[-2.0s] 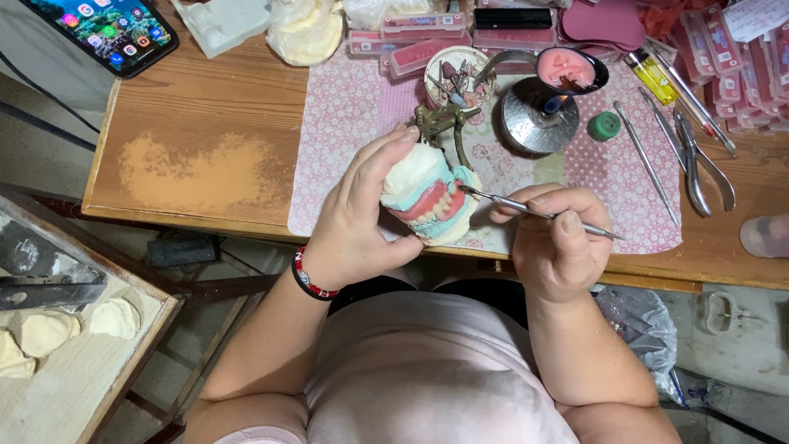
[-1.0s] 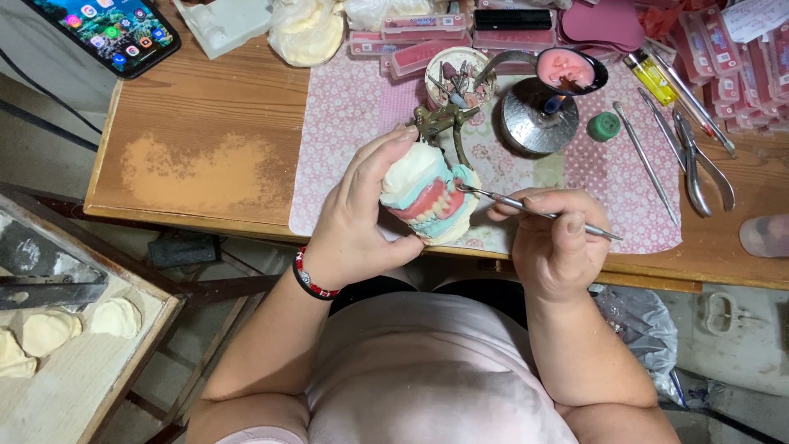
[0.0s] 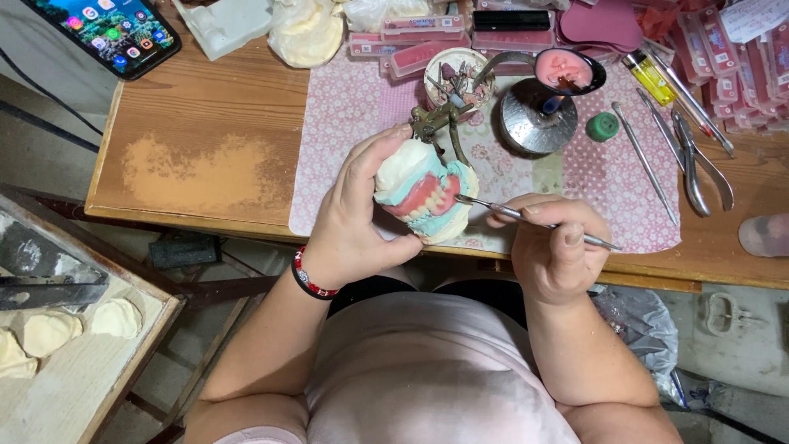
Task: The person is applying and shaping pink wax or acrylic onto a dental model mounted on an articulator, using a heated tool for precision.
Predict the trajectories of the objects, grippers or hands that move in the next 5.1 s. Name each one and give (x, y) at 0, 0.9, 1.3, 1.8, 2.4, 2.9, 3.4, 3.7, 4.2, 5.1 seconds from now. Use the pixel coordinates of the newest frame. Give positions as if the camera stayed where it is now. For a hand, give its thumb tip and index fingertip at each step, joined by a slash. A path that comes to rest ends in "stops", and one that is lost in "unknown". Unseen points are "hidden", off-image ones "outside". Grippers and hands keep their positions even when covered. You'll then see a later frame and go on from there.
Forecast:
metal wax spatula: (539, 222) (526, 230) (528, 238) (518, 242) (521, 240) (646, 128) (646, 137) (586, 201) (516, 230) (523, 229)
right hand: (565, 228)/(530, 217) (546, 242)/(520, 227) (542, 248)/(516, 234) (533, 258)/(509, 240) (531, 253)/(509, 233) (670, 119)/(644, 115) (675, 130)/(647, 124) (616, 208)/(583, 197) (538, 243)/(517, 230) (550, 240)/(521, 227)

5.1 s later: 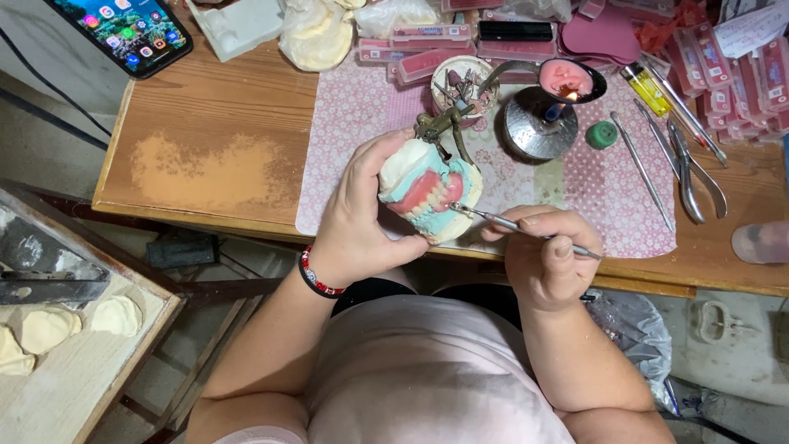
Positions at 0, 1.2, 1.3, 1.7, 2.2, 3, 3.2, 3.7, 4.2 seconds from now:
metal wax spatula: (526, 231) (533, 225) (532, 224) (515, 225) (526, 258) (516, 277) (577, 247) (664, 137) (662, 176)
right hand: (554, 241)/(525, 229) (560, 235)/(532, 221) (559, 235)/(532, 220) (532, 247)/(512, 220) (540, 289)/(514, 251) (519, 306)/(500, 267) (593, 269)/(563, 252) (719, 93)/(690, 122) (705, 128)/(684, 164)

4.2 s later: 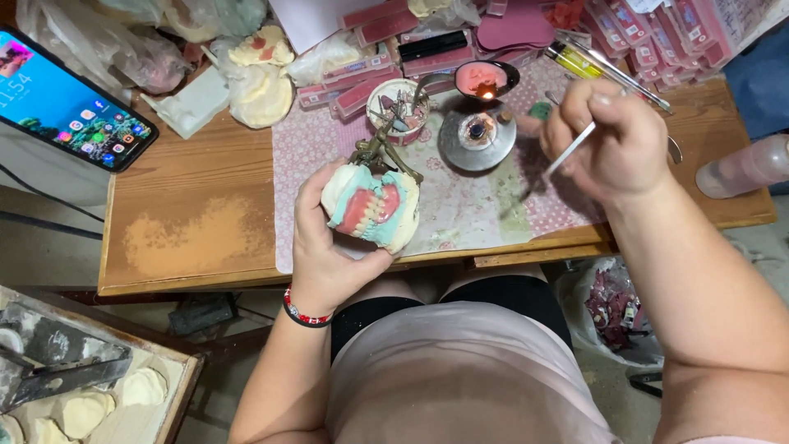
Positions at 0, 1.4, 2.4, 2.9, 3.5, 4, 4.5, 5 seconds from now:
metal wax spatula: (572, 148) hidden hidden hidden (569, 164) stops
right hand: (593, 97)/(588, 132) (526, 169)/(532, 147) (507, 159)/(510, 152) (515, 148)/(513, 157) (535, 50)/(533, 50) (509, 53)/(519, 54) (521, 55)/(523, 45) (562, 46)/(539, 21)

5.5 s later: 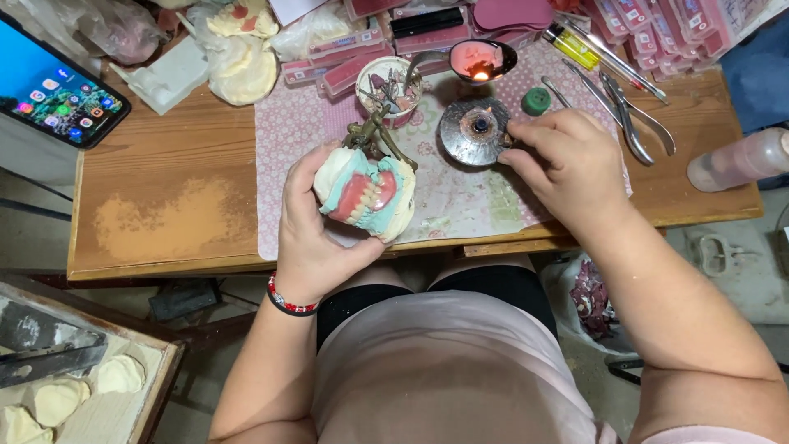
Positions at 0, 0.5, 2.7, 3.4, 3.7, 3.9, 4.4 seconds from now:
right hand: (503, 153)/(513, 128) (507, 137)/(513, 142) unknown

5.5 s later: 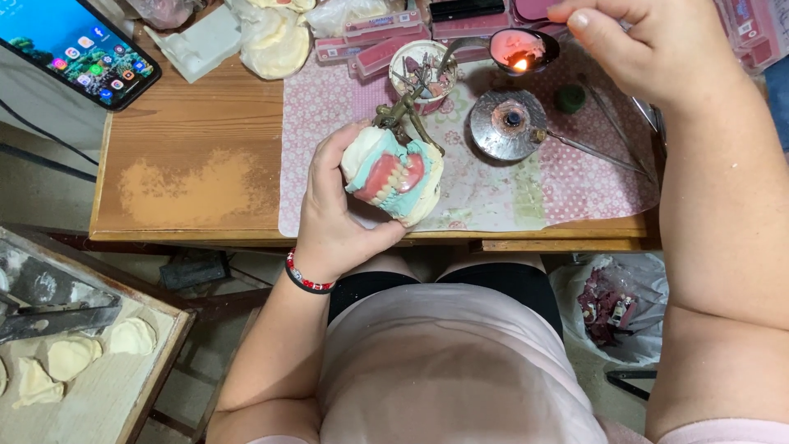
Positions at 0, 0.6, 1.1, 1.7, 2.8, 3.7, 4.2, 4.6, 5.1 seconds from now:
dental model on articulator: (393, 170) (394, 176) (396, 189) (335, 196) (252, 153) (368, 141) (408, 137) (409, 143) (405, 153)
metal wax spatula: (595, 152) (595, 152) (595, 152) (595, 152) (595, 152) (597, 127) (598, 112) (581, 125) (577, 114)
left hand: (402, 216)/(358, 131) (398, 220)/(356, 135) (412, 227)/(358, 156) (374, 245)/(270, 157) (263, 193)/(234, 137) (319, 156)/(357, 103) (354, 117)/(405, 100) (348, 114)/(413, 116) (347, 132)/(396, 116)
right hand: (578, 16)/(559, 8) (583, 67)/(598, 45) (405, 261)/(424, 152) (402, 283)/(405, 180) (637, 251)/(722, 217) (626, 157)/(614, 141) (608, 108)/(588, 101) (596, 123)/(573, 123) (599, 109)/(571, 107)

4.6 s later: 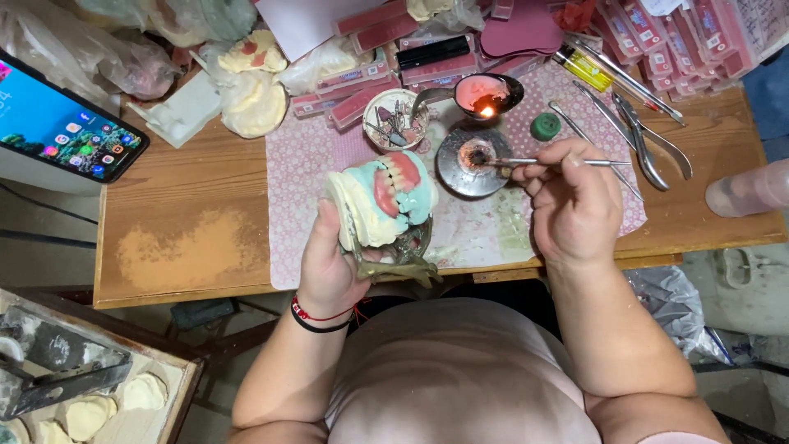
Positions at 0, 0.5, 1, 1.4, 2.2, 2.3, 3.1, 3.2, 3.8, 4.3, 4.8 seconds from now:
dental model on articulator: (385, 207) (385, 210) (398, 226) stops
metal wax spatula: (557, 162) (552, 151) (546, 158) (549, 157) (553, 159) (552, 159) (559, 161) (560, 170) (519, 216) (527, 232) (580, 112)
left hand: (323, 187)/(386, 180) (326, 197)/(373, 175) (343, 210)/(383, 173) (346, 213)/(383, 175) (354, 206)/(396, 174) (355, 204)/(397, 174) (355, 213)/(400, 183) (357, 214)/(401, 183) (349, 211)/(396, 182) stops
right hand: (572, 159)/(550, 159) (573, 146)/(546, 144) (567, 147)/(541, 148) (570, 147)/(545, 148) (575, 148)/(549, 149) (577, 148)/(550, 150) (583, 152)/(555, 153) (586, 164)/(553, 160) (543, 217)/(516, 215) (545, 236)/(518, 232) (596, 97)/(563, 101)

